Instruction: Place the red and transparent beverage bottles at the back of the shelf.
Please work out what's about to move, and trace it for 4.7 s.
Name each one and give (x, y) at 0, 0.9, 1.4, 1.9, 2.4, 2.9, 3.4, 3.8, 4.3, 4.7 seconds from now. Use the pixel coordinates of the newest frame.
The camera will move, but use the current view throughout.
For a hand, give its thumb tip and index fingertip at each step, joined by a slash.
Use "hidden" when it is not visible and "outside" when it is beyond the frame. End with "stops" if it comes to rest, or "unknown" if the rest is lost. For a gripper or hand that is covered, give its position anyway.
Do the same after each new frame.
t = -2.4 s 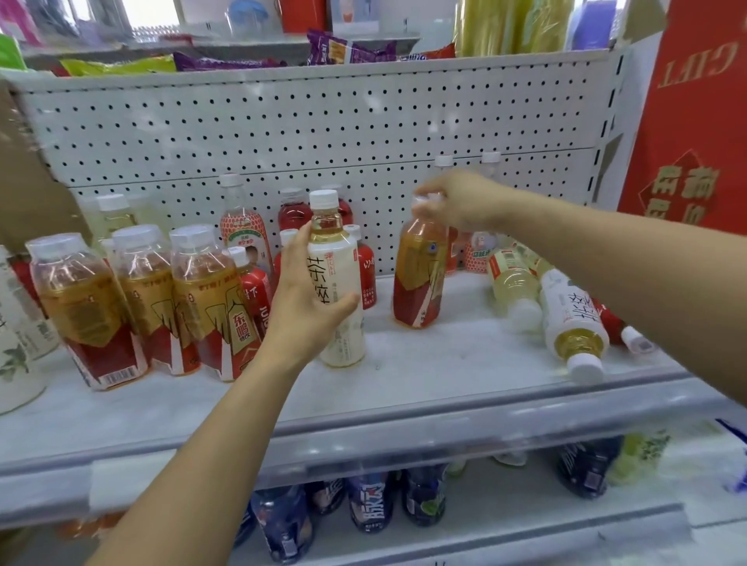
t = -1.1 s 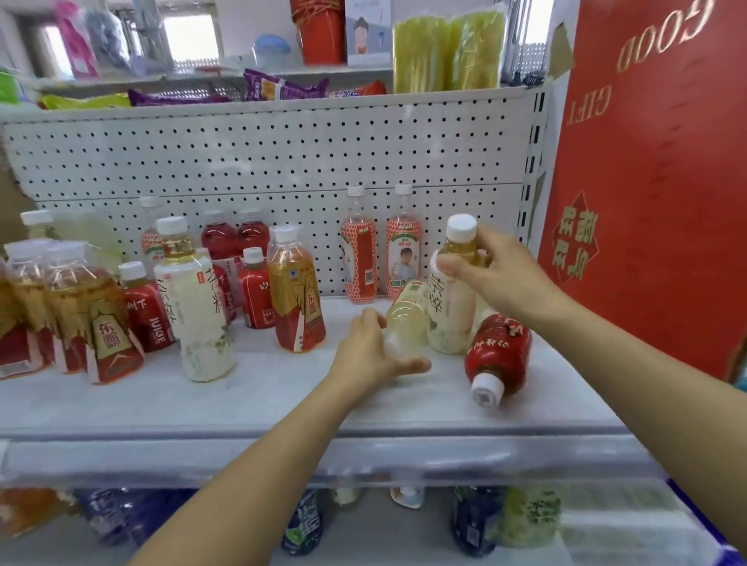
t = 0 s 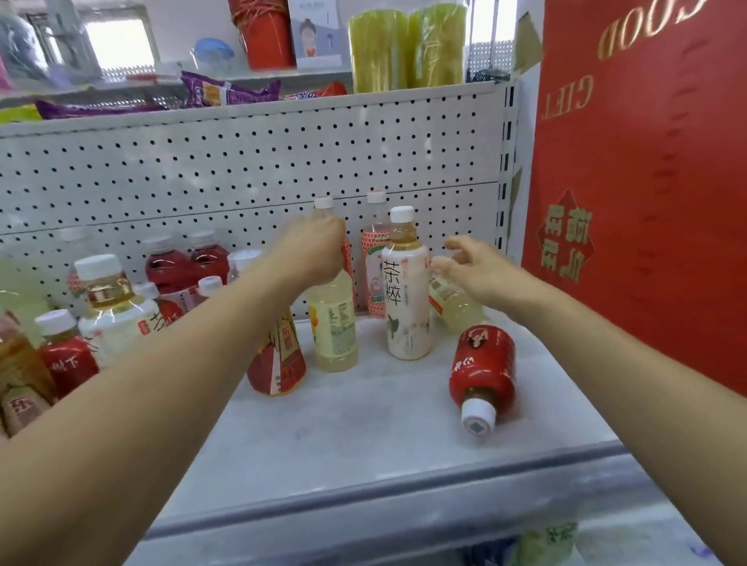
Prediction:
pale yellow drink bottle: (331, 306) (306, 301) (306, 301) (306, 301) (306, 301) (306, 305) (298, 326) (305, 369) (217, 556) hidden
pale yellow drink bottle: (455, 303) (438, 314) (443, 316) (490, 301) (497, 297) (494, 294) (514, 319) (523, 336) (472, 406) outside
small red juice bottle: (482, 373) (431, 376) (357, 369) (381, 368) (467, 343) stops
left hand: (320, 245)/(331, 229) (430, 365)/(419, 335) (352, 321)/(345, 313) (391, 318)/(382, 314) (475, 295)/(455, 297) (354, 256)/(303, 221) (351, 246)/(342, 246) (385, 348)/(341, 302) (377, 374)/(287, 307) (144, 500)/(64, 409)
right hand: (431, 258)/(443, 240) (442, 335)/(439, 351) (440, 332)/(476, 288) (480, 255)/(509, 258) (474, 240)/(500, 245) (485, 220)/(492, 221) (524, 238)/(523, 242) (490, 323)/(528, 283) (420, 349)/(460, 284) (221, 469)/(301, 347)

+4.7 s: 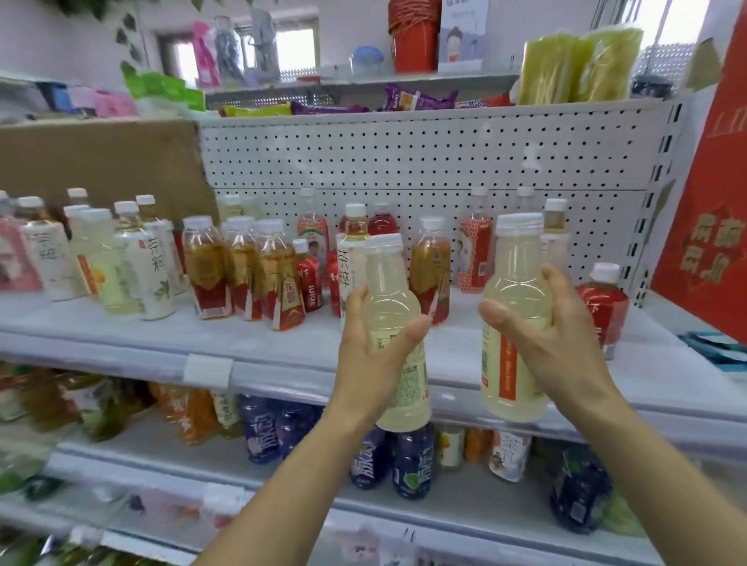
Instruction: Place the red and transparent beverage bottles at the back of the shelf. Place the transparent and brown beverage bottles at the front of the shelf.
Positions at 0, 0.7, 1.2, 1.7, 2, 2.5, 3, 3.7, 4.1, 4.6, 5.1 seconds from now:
pale yellow drink bottle: (393, 334) (13, 342) outside outside outside (16, 260) (131, 275) (159, 269) (165, 265) stops
pale yellow drink bottle: (516, 317) (184, 332) (163, 276) (153, 279) (171, 280) (170, 267) (179, 238) stops
white-label tea bottle: (144, 263) (144, 263) (144, 263) (144, 263) (144, 263) (144, 263) (144, 263) (125, 270) (117, 265) stops
left hand: (436, 316)/(377, 275) (112, 323)/(101, 289) (51, 275)/(52, 248) (56, 262)/(34, 234) (46, 265)/(39, 236) (68, 267)/(53, 237) (95, 221)/(90, 199) (106, 217)/(113, 195) (81, 239)/(74, 203) (230, 220)/(231, 191) (243, 224)/(256, 213)
right hand: (486, 304)/(514, 265) (142, 316)/(191, 285) (110, 258)/(153, 235) (107, 267)/(146, 243) (135, 304)/(164, 277) (142, 298)/(143, 289) (123, 306)/(157, 281) (139, 293)/(182, 287) (151, 296)/(182, 278) (252, 255)/(291, 234) (259, 268)/(288, 244)

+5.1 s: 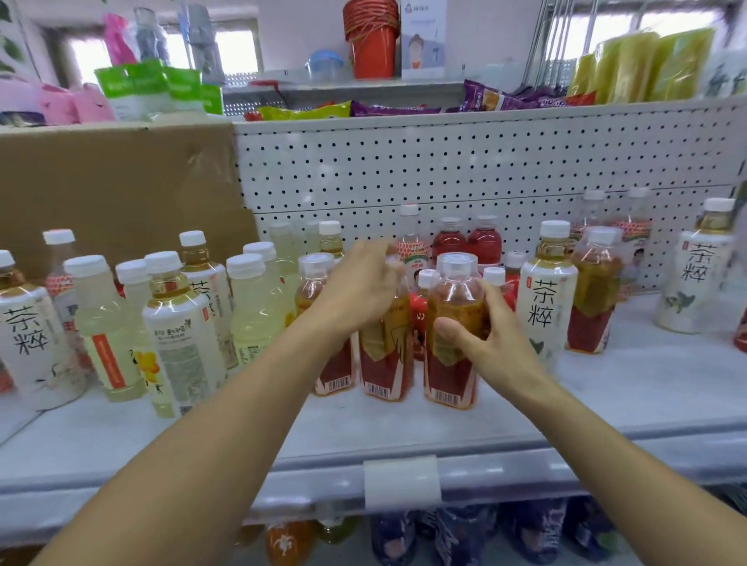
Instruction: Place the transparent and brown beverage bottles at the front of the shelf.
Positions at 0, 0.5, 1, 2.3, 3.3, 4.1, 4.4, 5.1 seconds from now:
gold and red energy drink bottle: (385, 330) (400, 343) (385, 347) outside outside outside outside outside
gold and red energy drink bottle: (453, 331) (476, 342) (472, 344) outside outside outside outside outside
left hand: (400, 262)/(396, 243) (436, 355)/(392, 304) (422, 354)/(378, 300) outside outside outside outside outside
right hand: (437, 320)/(457, 280) (450, 357)/(481, 298) (448, 355)/(464, 312) outside outside outside outside outside

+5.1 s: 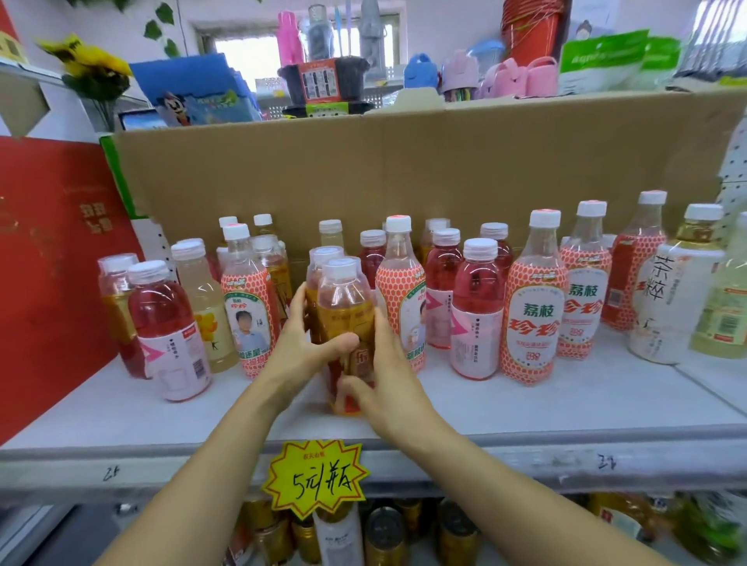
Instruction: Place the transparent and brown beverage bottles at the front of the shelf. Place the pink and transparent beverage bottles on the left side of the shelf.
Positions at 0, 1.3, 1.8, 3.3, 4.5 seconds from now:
gold and red energy drink bottle: (323, 298) (345, 263) (345, 263) hidden hidden
pink patterned lychee soda bottle: (402, 294) (424, 320) (443, 321) outside outside
pink patterned lychee soda bottle: (533, 299) (545, 310) (556, 307) outside outside
left hand: (364, 343)/(319, 276) (477, 255)/(449, 259) (519, 346)/(463, 306) outside outside
right hand: (340, 378)/(376, 297) (544, 313)/(569, 254) (543, 327)/(572, 287) outside outside

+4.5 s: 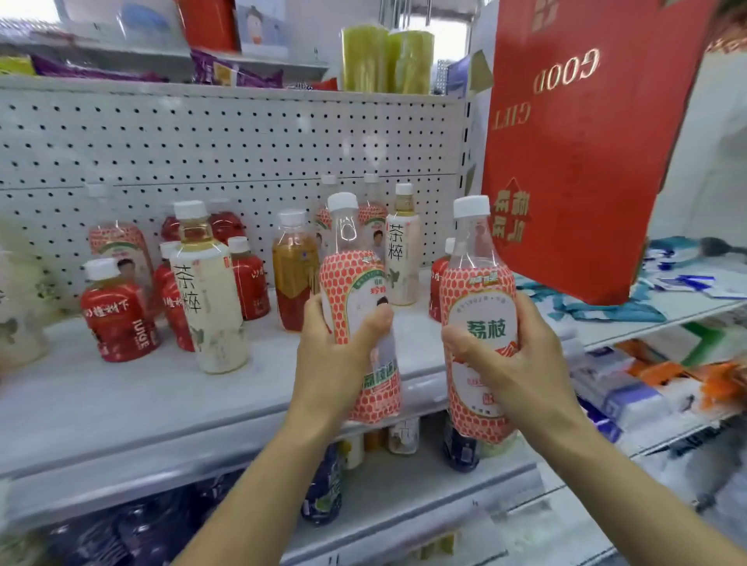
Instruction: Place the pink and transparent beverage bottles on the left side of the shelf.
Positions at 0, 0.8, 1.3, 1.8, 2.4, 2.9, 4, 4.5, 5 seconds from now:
gold and red energy drink bottle: (295, 272) (295, 272) (295, 272) (295, 272) (295, 272) (295, 272) (308, 308) (178, 496) hidden
white-label tea bottle: (403, 247) (403, 247) (404, 248) (341, 282) (329, 285) (372, 281) (397, 285) (316, 392) outside
pink patterned lychee soda bottle: (358, 310) (353, 234) (354, 233) (354, 233) (354, 233) (354, 233) (354, 233) (354, 233) hidden
pink patterned lychee soda bottle: (479, 321) (454, 269) (484, 264) (419, 270) (390, 246) (395, 229) (395, 229) (395, 229) hidden
left hand: (388, 305)/(352, 288) (375, 252)/(331, 231) (421, 205)/(411, 209) (355, 218)/(348, 222) (342, 228)/(337, 226) (381, 238)/(360, 212) (347, 293)/(298, 271) (224, 453)/(170, 428) unknown
right hand: (444, 330)/(472, 302) (436, 274)/(456, 242) (463, 273)/(486, 241) (395, 282)/(431, 243) (372, 265)/(402, 233) (352, 280)/(358, 249) (385, 300)/(390, 265) (284, 425)/(300, 374) outside

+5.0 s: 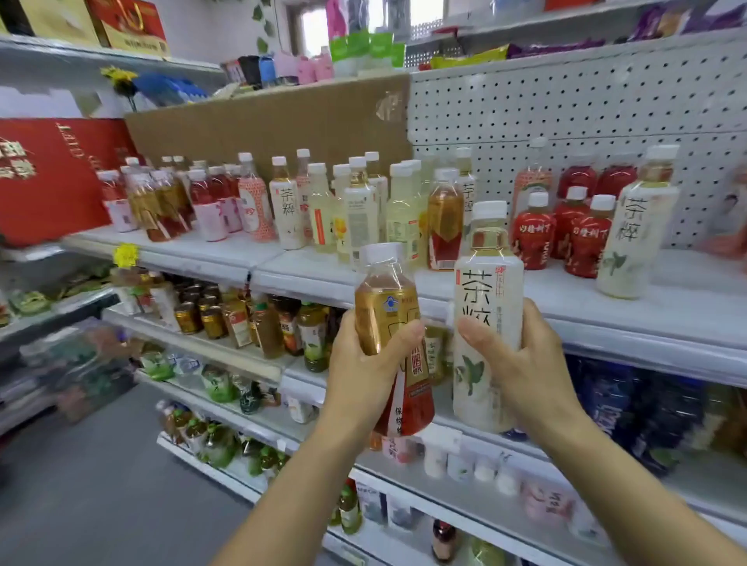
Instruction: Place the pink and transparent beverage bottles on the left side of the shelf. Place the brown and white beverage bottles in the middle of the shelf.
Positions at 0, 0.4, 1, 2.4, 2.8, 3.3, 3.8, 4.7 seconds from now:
gold and red energy drink bottle: (392, 340) (251, 306) (224, 249) (120, 221) (59, 211) (41, 206) (66, 203) (119, 198)
white-label tea bottle: (488, 320) (329, 289) (260, 225) (149, 204) (98, 201) (105, 202) (114, 196) (86, 193)
gold and red energy drink bottle: (153, 208) (153, 208) (153, 208) (153, 208) (153, 208) (153, 208) (153, 208) (171, 210)
left hand: (428, 323)/(398, 305) (276, 292)/(268, 279) (239, 238)/(238, 235) (126, 211)/(142, 210) (64, 205)/(82, 204) (49, 198)/(60, 199) (71, 197)/(85, 196) (122, 199)/(133, 185)
right hand: (460, 319)/(481, 300) (310, 288)/(333, 270) (250, 225)/(269, 213) (139, 205)/(162, 198) (86, 202)/(113, 197) (95, 206)/(116, 197) (103, 205)/(131, 194) (149, 216)/(165, 197)

